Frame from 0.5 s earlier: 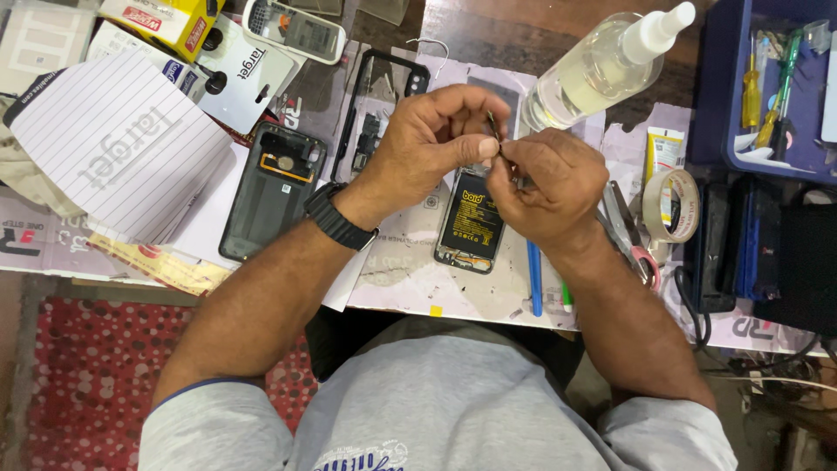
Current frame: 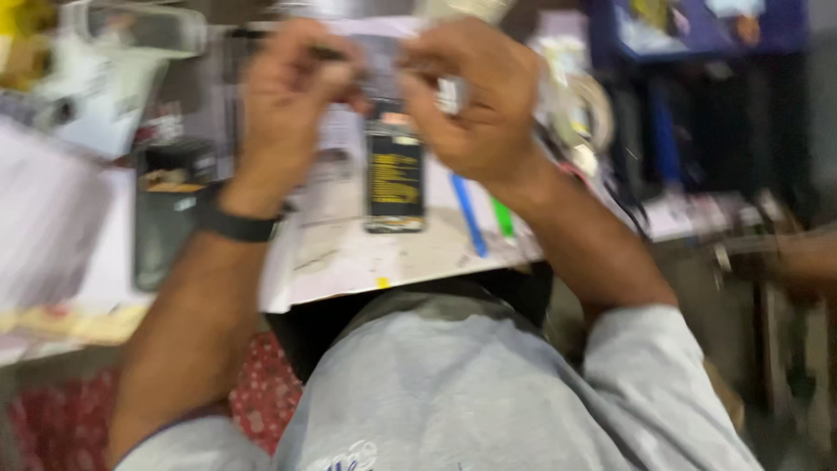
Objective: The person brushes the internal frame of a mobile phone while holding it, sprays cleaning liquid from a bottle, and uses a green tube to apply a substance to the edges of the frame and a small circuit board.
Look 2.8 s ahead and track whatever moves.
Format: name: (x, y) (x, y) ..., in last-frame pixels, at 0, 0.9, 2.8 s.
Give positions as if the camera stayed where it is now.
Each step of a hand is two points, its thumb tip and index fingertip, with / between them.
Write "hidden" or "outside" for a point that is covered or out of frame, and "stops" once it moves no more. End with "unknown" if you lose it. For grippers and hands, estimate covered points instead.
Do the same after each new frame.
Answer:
small circuit board: (327, 55) (286, 25) hidden
left hand: (347, 71)/(343, 61) (311, 52)/(299, 38) unknown
right hand: (408, 73)/(411, 44) (475, 305)/(485, 285) (590, 243)/(597, 239)

